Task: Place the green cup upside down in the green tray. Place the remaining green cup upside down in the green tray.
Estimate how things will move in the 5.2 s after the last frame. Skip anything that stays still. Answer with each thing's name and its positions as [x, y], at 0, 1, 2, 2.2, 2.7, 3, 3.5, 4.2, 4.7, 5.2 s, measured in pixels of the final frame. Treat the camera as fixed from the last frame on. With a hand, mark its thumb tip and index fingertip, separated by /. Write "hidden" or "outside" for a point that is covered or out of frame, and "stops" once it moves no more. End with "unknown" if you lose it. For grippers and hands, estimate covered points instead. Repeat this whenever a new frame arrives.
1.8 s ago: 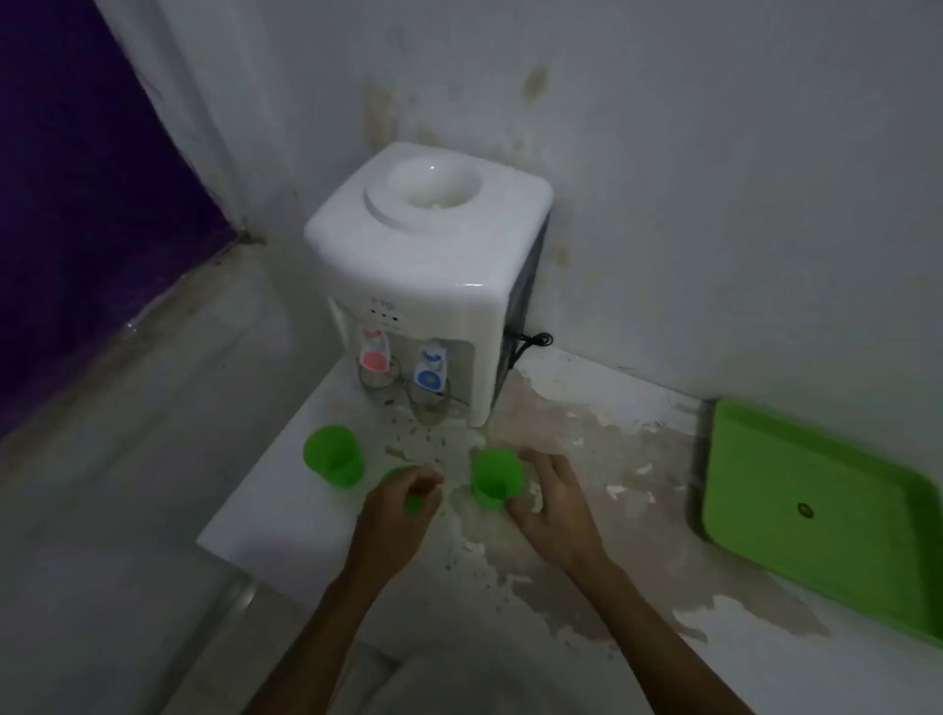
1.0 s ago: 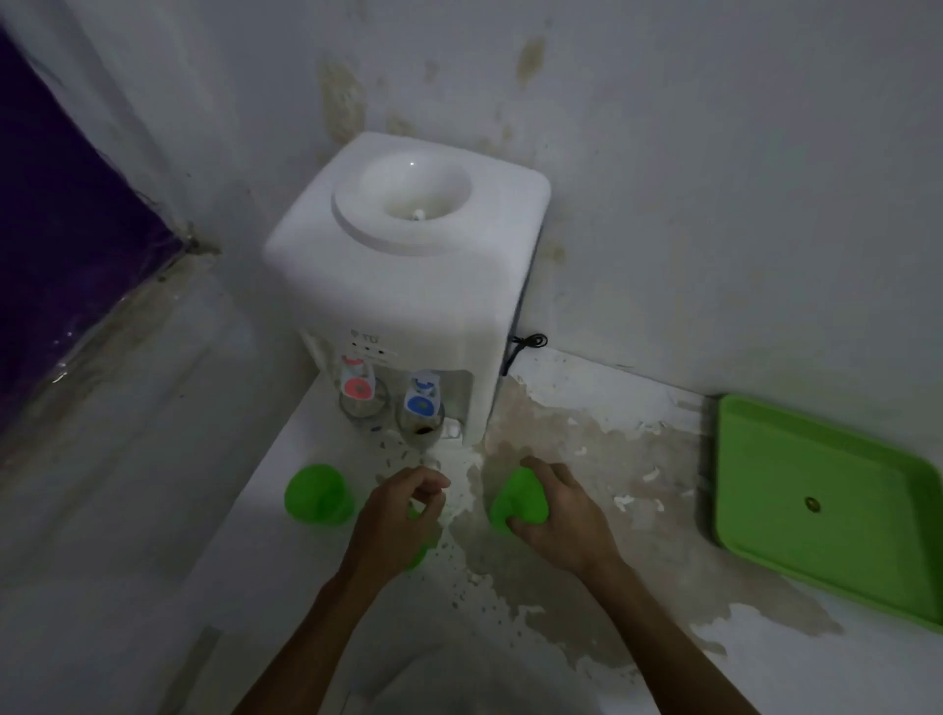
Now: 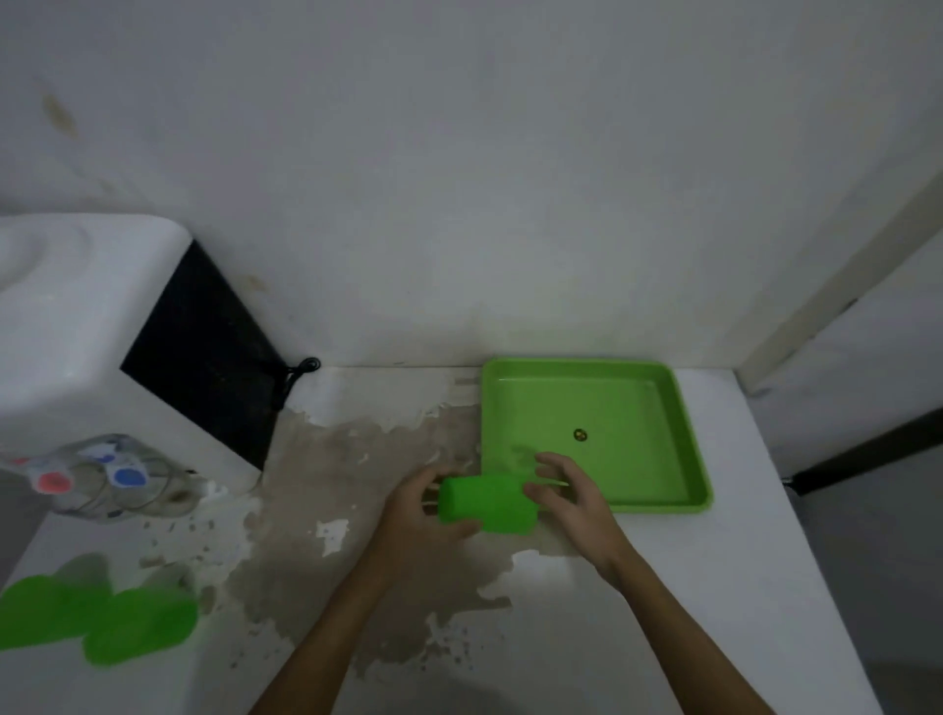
green plastic cup: [488, 503] [521, 464] stops
green plastic cup: [143, 624] [143, 624] [143, 624] [146, 616] [200, 537] [323, 518] [535, 535] [585, 456] [578, 463] [577, 467]
left hand: [479, 527]/[466, 476] [526, 491]/[519, 432] [155, 624]/[143, 575] [148, 640]/[146, 577] [207, 562]/[191, 499] [325, 550]/[314, 480] [493, 552]/[493, 507] [525, 479]/[520, 450] [511, 486]/[505, 454] [363, 535]/[368, 524]
right hand: [525, 486]/[531, 457] [580, 449]/[580, 438] [205, 560]/[189, 563] [185, 561]/[170, 561] [273, 535]/[269, 539] [364, 496]/[335, 522] [545, 513]/[564, 507] [569, 470]/[598, 423] [571, 484]/[593, 428] [443, 516]/[439, 514]

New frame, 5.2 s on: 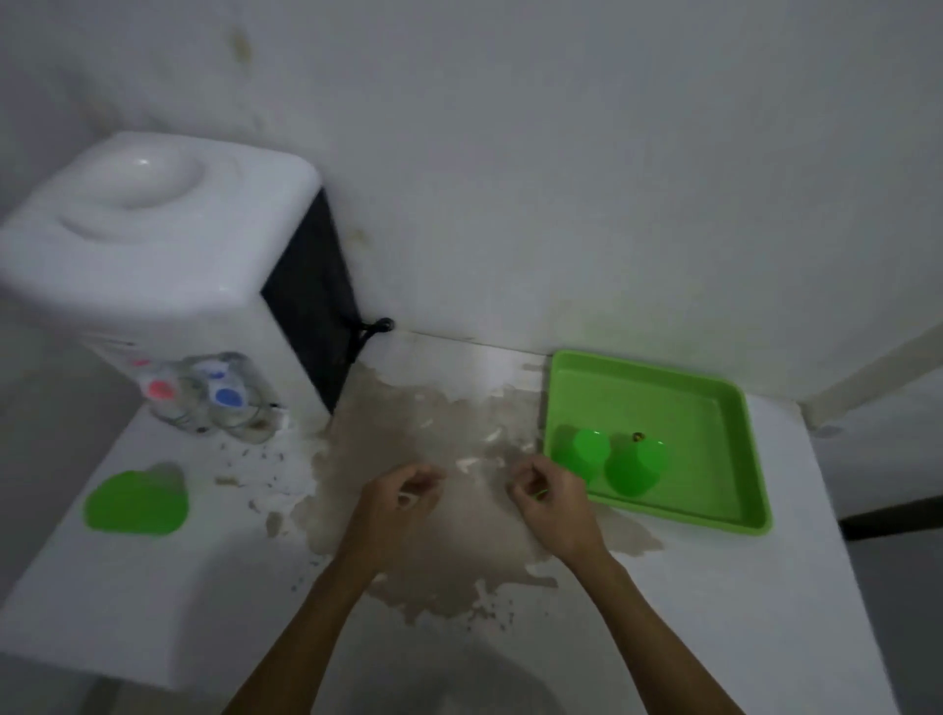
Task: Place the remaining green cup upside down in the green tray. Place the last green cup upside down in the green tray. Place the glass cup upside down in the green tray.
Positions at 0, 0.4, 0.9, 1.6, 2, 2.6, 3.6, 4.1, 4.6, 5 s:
green plastic cup: [137, 503] [137, 503] [152, 502] [345, 469] [516, 498] [707, 469] [697, 487] [711, 490] stops
left hand: [435, 491]/[444, 482] [217, 528]/[220, 516] [136, 523]/[110, 473] [330, 492]/[317, 432] [529, 536]/[512, 471] [649, 475]/[653, 442] [643, 490]/[655, 454] [397, 502]/[398, 485] [246, 444]/[191, 402] [256, 416]/[226, 386]
right hand: [513, 487]/[511, 484] [301, 498]/[299, 498] [215, 492]/[213, 491] [383, 461]/[374, 473] [544, 477]/[524, 481] [704, 472]/[748, 437] [703, 493]/[719, 459] [464, 495]/[461, 488] [316, 463]/[311, 461] [348, 454]/[337, 452]

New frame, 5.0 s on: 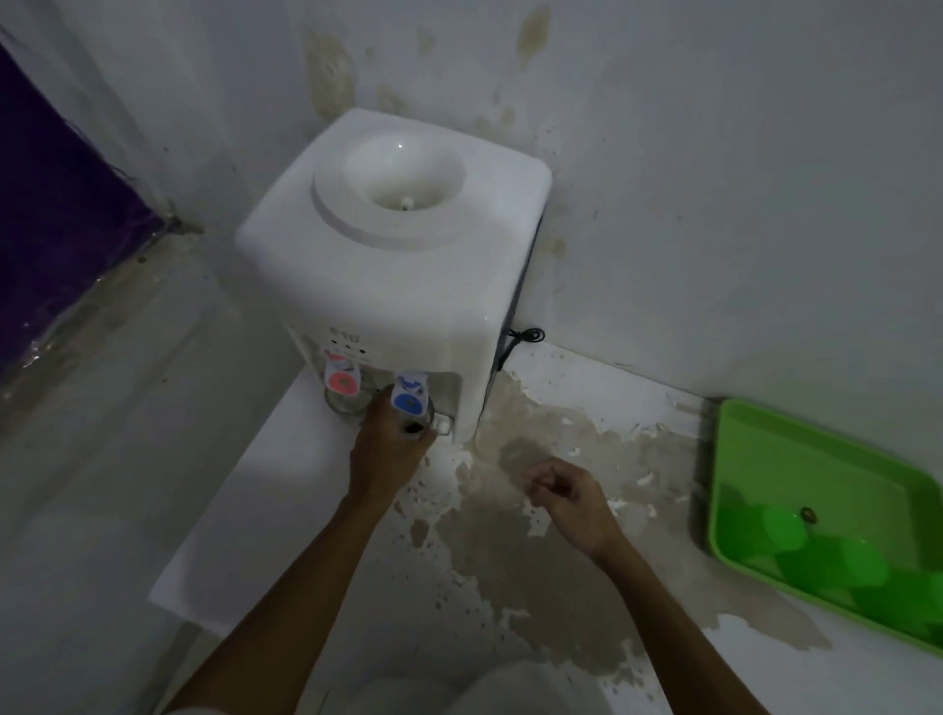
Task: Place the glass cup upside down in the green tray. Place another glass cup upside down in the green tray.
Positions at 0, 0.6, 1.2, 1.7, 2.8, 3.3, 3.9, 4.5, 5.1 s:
clear glass mug: [414, 422] [528, 511] [818, 536] [819, 477] [795, 488] stops
clear glass mug: [348, 398] [348, 398] [348, 398] [348, 398] [348, 398] [348, 398] [349, 397] [411, 470] [797, 527]
left hand: [437, 426]/[409, 388] [566, 544]/[540, 492] [884, 595]/[857, 506] [771, 501]/[774, 469] [553, 514]/[562, 496] [358, 443]/[324, 410] [377, 414]/[346, 368] [441, 498]/[415, 460] [855, 588]/[814, 501]
right hand: [531, 488]/[525, 485] [628, 548]/[625, 544] [871, 526]/[811, 516] [817, 491]/[841, 461] [622, 509]/[626, 503] [434, 462]/[434, 459] [451, 467]/[450, 463] [517, 516]/[514, 510] [836, 525]/[774, 517]

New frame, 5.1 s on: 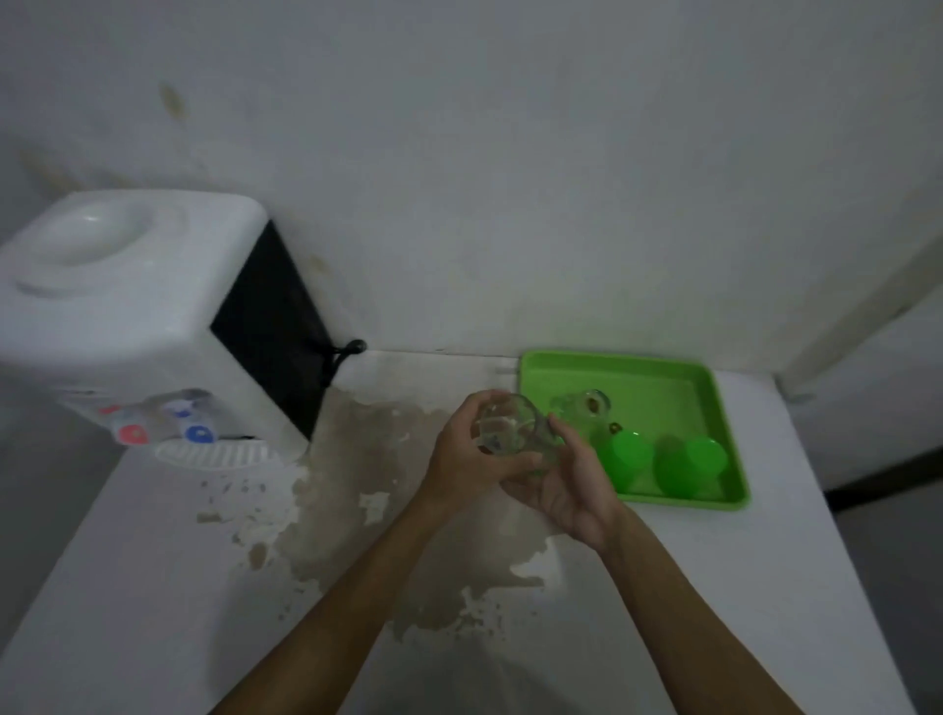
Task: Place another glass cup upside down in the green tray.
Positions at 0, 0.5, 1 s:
clear glass mug: [511, 429] [667, 386] [656, 397]
left hand: [541, 460]/[510, 403] [620, 425]/[608, 381] [608, 417]/[609, 399]
right hand: [543, 418]/[505, 429] [665, 381]/[673, 370] [639, 423]/[656, 386]

